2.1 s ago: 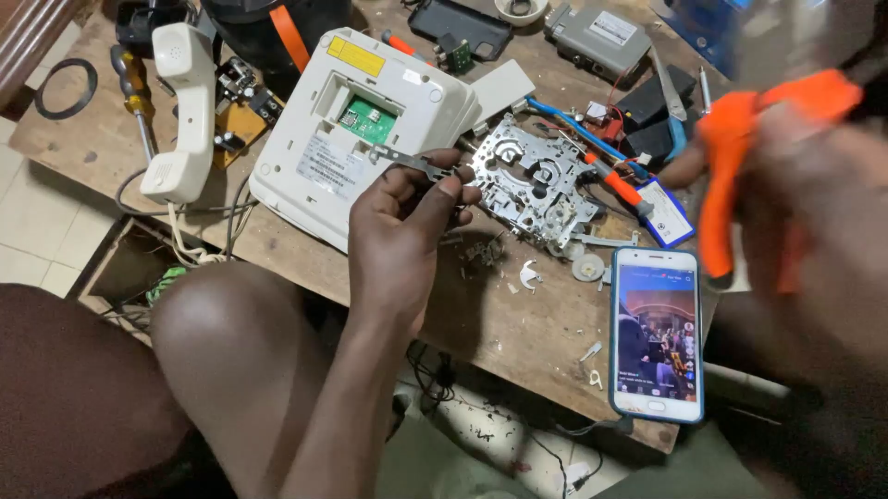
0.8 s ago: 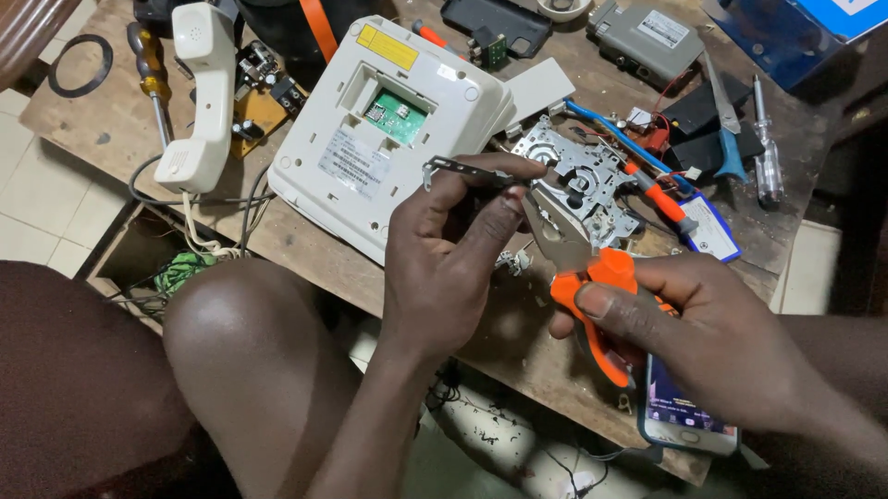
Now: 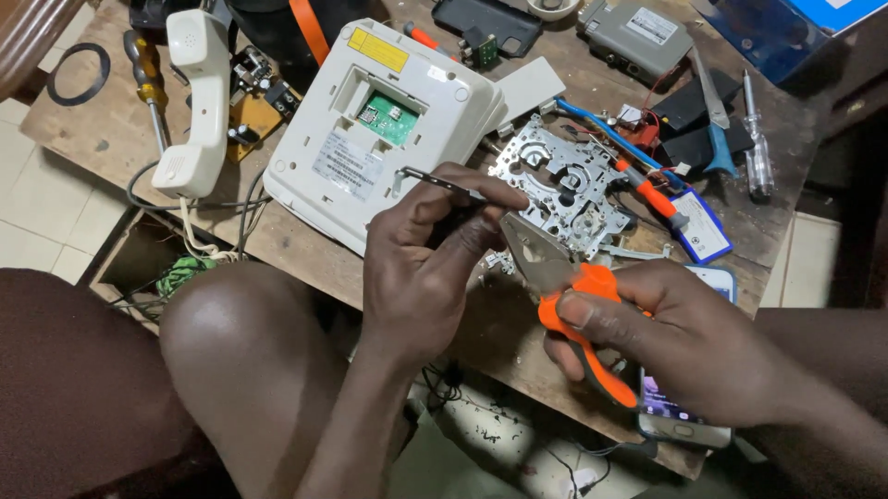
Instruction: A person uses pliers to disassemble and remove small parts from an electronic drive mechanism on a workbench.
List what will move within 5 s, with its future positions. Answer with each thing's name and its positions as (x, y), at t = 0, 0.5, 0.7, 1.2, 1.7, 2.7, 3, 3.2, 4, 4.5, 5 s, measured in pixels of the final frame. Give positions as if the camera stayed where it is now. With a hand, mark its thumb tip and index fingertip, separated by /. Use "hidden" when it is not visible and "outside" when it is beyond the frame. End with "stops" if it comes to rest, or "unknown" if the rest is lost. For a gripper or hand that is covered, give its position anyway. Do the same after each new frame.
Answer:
orange-handled pliers: (572, 288) (599, 260) (579, 279) (576, 277) (578, 275) (584, 289) (580, 293) (568, 293) (563, 304) (572, 324) (577, 300)
thin L-shaped metal bracket: (455, 189) (442, 170) (438, 172) (471, 185) (469, 184) (496, 253) (486, 242) (462, 220) (456, 226) (453, 221) (429, 197)
left hand: (498, 204)/(519, 197) (495, 191)/(511, 176) (492, 187)/(508, 171) (506, 206)/(535, 178) (507, 200)/(534, 183) (486, 258)/(537, 200) (505, 229)/(533, 202) (497, 217)/(522, 198) (492, 219)/(522, 211) (502, 229)/(535, 226) (484, 211)/(513, 194)
right hand: (560, 301)/(574, 383) (604, 278)/(564, 320) (584, 302)/(555, 353) (562, 322)/(564, 340) (555, 321)/(588, 359) (550, 329)/(566, 335) (550, 333)/(563, 349) (535, 333)/(559, 370) (528, 341)/(561, 375) (560, 379)/(572, 413) (559, 343)/(547, 363)

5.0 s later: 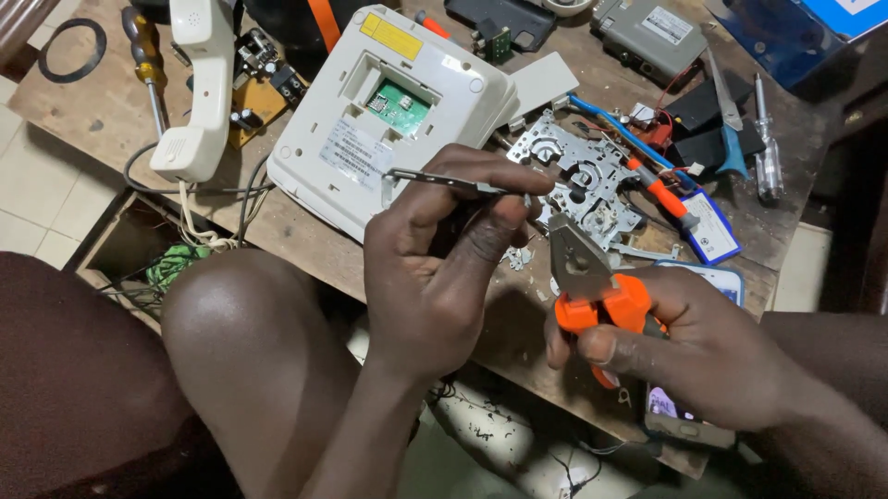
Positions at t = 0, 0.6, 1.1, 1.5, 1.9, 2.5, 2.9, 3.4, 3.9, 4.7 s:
orange-handled pliers: (597, 295) (589, 290) (582, 301) (580, 324) (608, 294) (597, 232) (590, 232) (585, 233) (579, 250) (581, 241)
thin L-shaped metal bracket: (458, 183) (491, 203) (478, 203) (465, 208) (480, 174) (466, 157) (467, 164) (470, 165) (473, 175) (468, 162)
left hand: (517, 199)/(543, 184) (536, 205)/(571, 197) (524, 214)/(556, 215) (523, 230)/(551, 235) (537, 195)/(563, 185) (504, 185)/(521, 170) (502, 192)/(511, 216) (499, 190)/(496, 220) (497, 207)/(506, 210) (507, 190)/(505, 229)
right hand: (580, 338)/(562, 359) (572, 332)/(561, 354) (558, 345)/(569, 378) (566, 377)/(577, 421) (600, 336)/(570, 368) (585, 273)/(598, 242) (587, 265)/(622, 248) (582, 263)/(619, 252) (571, 276)/(599, 268) (569, 272)/(599, 271)

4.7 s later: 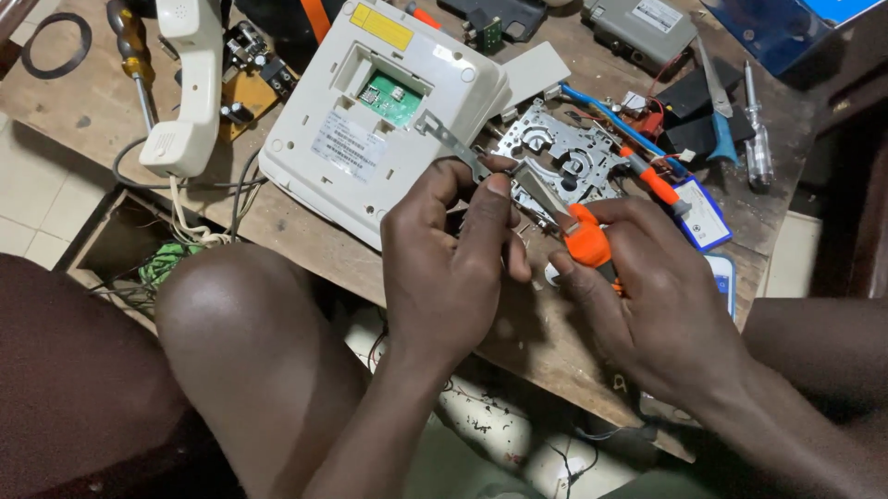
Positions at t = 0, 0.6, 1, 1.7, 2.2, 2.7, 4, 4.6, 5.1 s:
orange-handled pliers: (574, 229) (579, 233) (573, 237) (582, 230) (582, 232) (583, 232) (569, 244) (562, 249) (576, 240)
left hand: (500, 177)/(499, 217) (497, 188)/(509, 200) (503, 189)/(503, 228) (501, 185)/(515, 198) (500, 190)/(496, 233) (499, 192)/(497, 229) (493, 198)/(506, 221) (494, 193)/(498, 227) (509, 180)/(508, 223)
right hand: (563, 260)/(593, 258) (572, 266)/(599, 240) (567, 269)/(583, 256) (575, 258)/(602, 250) (586, 258)/(611, 243) (588, 254)/(622, 253) (567, 273)/(577, 253) (549, 278)/(569, 288) (553, 270)/(582, 307)

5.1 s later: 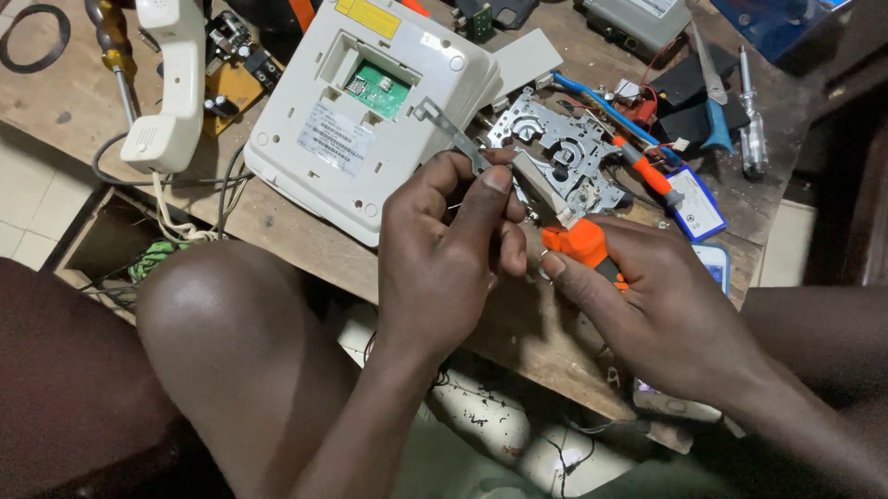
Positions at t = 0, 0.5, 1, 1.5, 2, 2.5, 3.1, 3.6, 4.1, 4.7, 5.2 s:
orange-handled pliers: (573, 230) (575, 223) (578, 224) (577, 225) (581, 223) (576, 229) (562, 241) (555, 243) (554, 239) (577, 214) (596, 205)
thin L-shaped metal bracket: (458, 140) (457, 145) (462, 144) (462, 149) (465, 147) (467, 153) (455, 164) (455, 165) (455, 158) (459, 127) (479, 133)
left hand: (504, 169)/(503, 214) (495, 173)/(500, 205) (497, 175)/(497, 218) (496, 178)/(487, 223) (497, 177)/(495, 210) (501, 186)/(500, 202) (495, 189)/(507, 205) (493, 187)/(493, 218) (493, 183)/(500, 186) (478, 147)/(511, 139) (501, 165)/(501, 122)
right hand: (550, 261)/(579, 298) (563, 254)/(587, 241) (568, 249)/(597, 240) (585, 251)/(614, 244) (592, 253)/(615, 237) (584, 262)/(610, 250) (561, 280)/(570, 253) (554, 278)/(555, 273) (548, 268)/(572, 288) (562, 244)/(564, 278) (577, 239)/(582, 270)

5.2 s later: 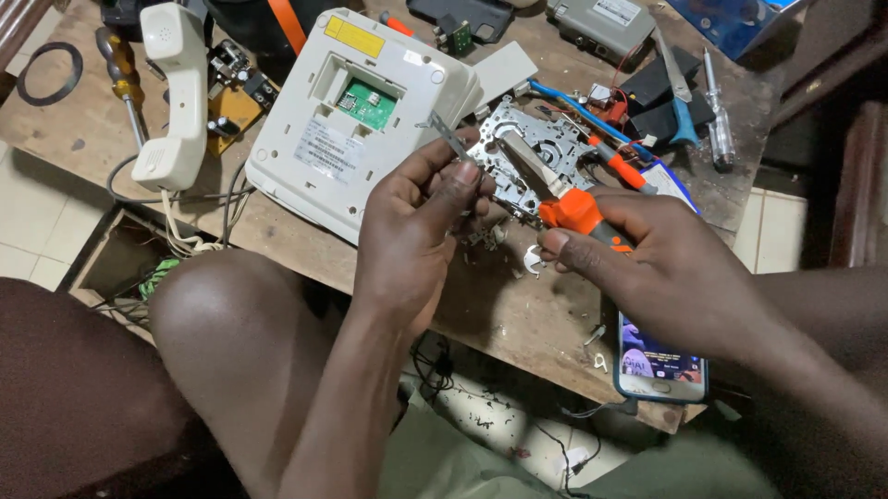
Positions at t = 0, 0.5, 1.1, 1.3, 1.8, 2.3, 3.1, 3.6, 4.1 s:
orange-handled pliers: (565, 204) (572, 196) (567, 200) (560, 207) (568, 192) (542, 211) (834, 337) (814, 296) (773, 207)
thin L-shaped metal bracket: (454, 143) (472, 144) (460, 147) (463, 152) (455, 148) (443, 139) (397, 148) (383, 151) (385, 151)
left hand: (473, 171)/(475, 132) (486, 164)/(496, 138) (474, 165)/(478, 159) (477, 172)/(475, 157) (465, 168)/(472, 144) (455, 197)/(436, 98) (387, 148)/(386, 112) (380, 160)/(372, 111) (413, 152)/(375, 105)
right hand: (548, 236)/(557, 266) (551, 226)/(560, 257) (549, 232)/(579, 263) (545, 237)/(574, 258) (550, 227)/(558, 230) (531, 247)/(547, 240) (778, 311)/(759, 284) (826, 271)/(815, 245) (788, 179)/(789, 122)

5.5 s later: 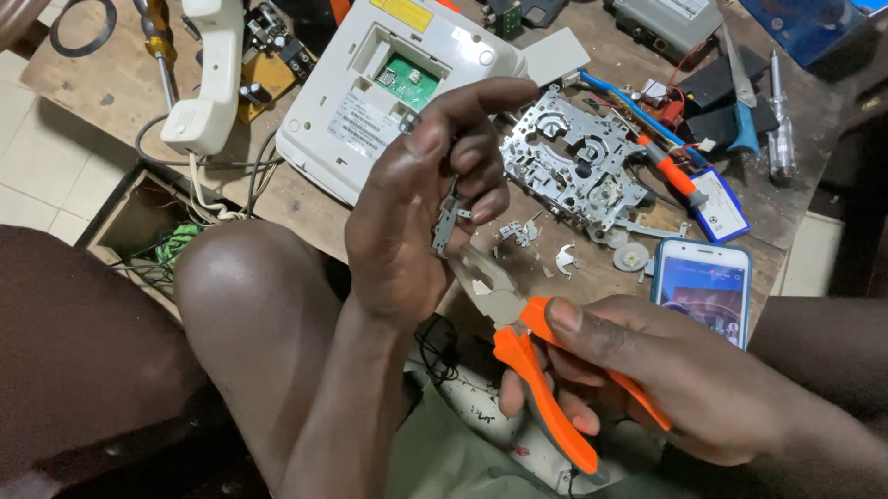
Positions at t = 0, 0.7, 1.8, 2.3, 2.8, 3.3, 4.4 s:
orange-handled pliers: (522, 326) (515, 338) (512, 336) (514, 334) (507, 335) (512, 334) (671, 158)
thin L-shaped metal bracket: (448, 208) (457, 228) (458, 227) (454, 231) (452, 237) (443, 230) (514, 182)
left hand: (435, 141)/(521, 90) (355, 145)/(592, 168) (426, 142)/(575, 217) (436, 145)/(541, 238) (481, 159)/(495, 241) (423, 124)/(476, 208) (514, 143)/(554, 100)
right hand: (549, 308)/(505, 409) (550, 315)/(512, 445) (546, 328)/(513, 415) (533, 327)/(529, 416) (507, 332)/(533, 432) (542, 346)/(514, 435) (600, 230)/(601, 213)

